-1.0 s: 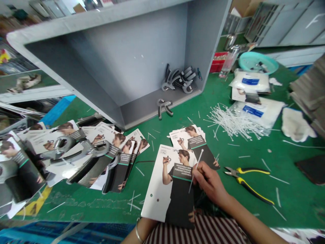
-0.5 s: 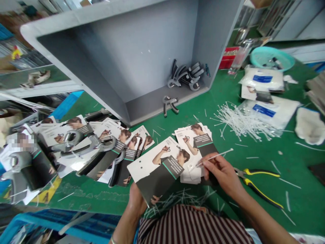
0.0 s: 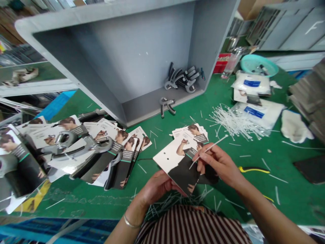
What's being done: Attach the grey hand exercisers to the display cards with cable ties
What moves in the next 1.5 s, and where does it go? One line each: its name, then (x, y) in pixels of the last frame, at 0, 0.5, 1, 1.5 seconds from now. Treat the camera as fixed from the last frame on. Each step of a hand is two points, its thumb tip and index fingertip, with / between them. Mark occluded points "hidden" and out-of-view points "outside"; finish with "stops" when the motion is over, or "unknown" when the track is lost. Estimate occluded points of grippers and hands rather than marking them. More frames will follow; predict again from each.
black and white display card: (182, 162) (192, 157) (176, 179) (172, 154)
white cable tie: (208, 150) (211, 146) (196, 161) (184, 140)
left hand: (171, 170)/(180, 169) (183, 163)/(194, 169) (160, 176)/(175, 184) (166, 154)/(167, 151)
right hand: (202, 153)/(199, 156) (205, 151)/(203, 154) (191, 166)/(191, 170) (181, 140)/(181, 142)

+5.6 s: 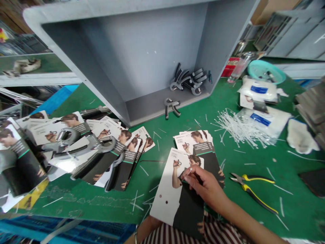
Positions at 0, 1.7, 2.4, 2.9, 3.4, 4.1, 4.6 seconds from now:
black and white display card: hidden hidden hidden (179, 180) (189, 162) (189, 159) (187, 168)
right hand: (186, 176)/(185, 179) (189, 176)/(187, 176) (187, 183)/(181, 183) (191, 177)/(191, 181) (238, 131)/(236, 132) (216, 143)/(216, 145) (218, 139)/(216, 140)

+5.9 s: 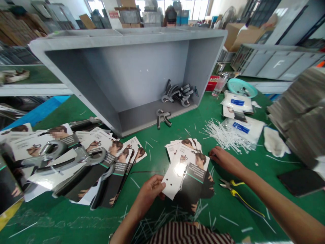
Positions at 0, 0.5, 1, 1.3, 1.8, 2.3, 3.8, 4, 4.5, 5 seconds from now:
black and white display card: (186, 179) (186, 179) (187, 178) (187, 178) (187, 177) (184, 177) (194, 210) (190, 210) (194, 211) (199, 216)
white cable tie: hidden hidden hidden hidden hidden hidden (189, 211) (186, 212) (194, 218) (198, 222)
white cable tie: hidden hidden hidden hidden hidden hidden (184, 169) (184, 179) (179, 187) (190, 192)
left hand: (167, 183)/(167, 183) (168, 183)/(168, 182) (169, 183)/(169, 183) (169, 183)/(169, 183) (170, 183)/(170, 184) (163, 180)/(165, 182) (171, 187)/(172, 190) (169, 189)/(170, 192) (168, 182)/(173, 190) (182, 203)/(180, 197)
right hand: (211, 156)/(211, 157) (211, 155)/(211, 156) (211, 156)/(211, 157) (211, 157)/(210, 158) (211, 157)/(210, 158) (209, 158)/(210, 160) (184, 171)/(185, 173) (182, 179)/(180, 179) (180, 192)/(180, 193) (185, 195)/(185, 197)

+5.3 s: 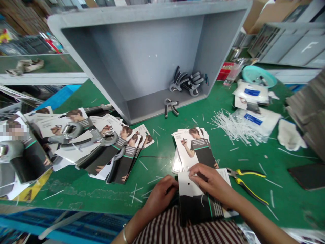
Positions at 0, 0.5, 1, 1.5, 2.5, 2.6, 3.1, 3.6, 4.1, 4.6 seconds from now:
black and white display card: (204, 196) (204, 197) (205, 199) (204, 205) (209, 213) (210, 213) (212, 214) (212, 215) (211, 218) (212, 220)
white cable tie: (202, 201) (201, 200) (204, 205) (205, 210) (209, 218) (211, 218) (214, 219) (215, 218) hidden hidden
white cable tie: (196, 175) (194, 174) (196, 177) (198, 181) (201, 186) (202, 185) (205, 185) (205, 185) (203, 184) (200, 187)
left hand: (176, 187)/(180, 190) (179, 186)/(186, 184) (177, 191)/(187, 189) (178, 198)/(181, 198) (188, 192)/(196, 194) (190, 194)/(199, 196) (195, 198)/(204, 201) (193, 196)/(200, 200) (192, 199)/(197, 206) (192, 199)/(198, 203)
right hand: (192, 176)/(191, 178) (190, 176)/(189, 177) (193, 179)/(193, 181) (195, 182)/(194, 184) (199, 187)/(198, 187) (200, 187)/(199, 187) (203, 188)/(202, 188) (203, 187)/(202, 188) (201, 188)/(201, 189) (201, 193)/(200, 192)

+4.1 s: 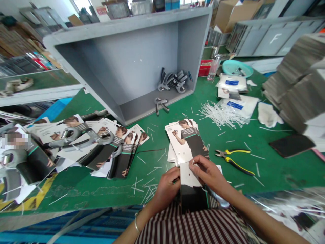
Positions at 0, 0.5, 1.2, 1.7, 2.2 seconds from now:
black and white display card: (202, 188) (203, 189) (204, 190) (196, 182) (146, 170)
white cable tie: (193, 163) (191, 165) (183, 168) (180, 164) (121, 153)
left hand: (185, 177)/(190, 181) (185, 176)/(190, 179) (183, 171)/(184, 165) (177, 167)/(175, 161) (123, 163)/(121, 156)
right hand: (191, 165)/(192, 167) (192, 169)/(192, 169) (190, 177)/(187, 178) (206, 160)/(202, 159) (214, 161)/(212, 161)

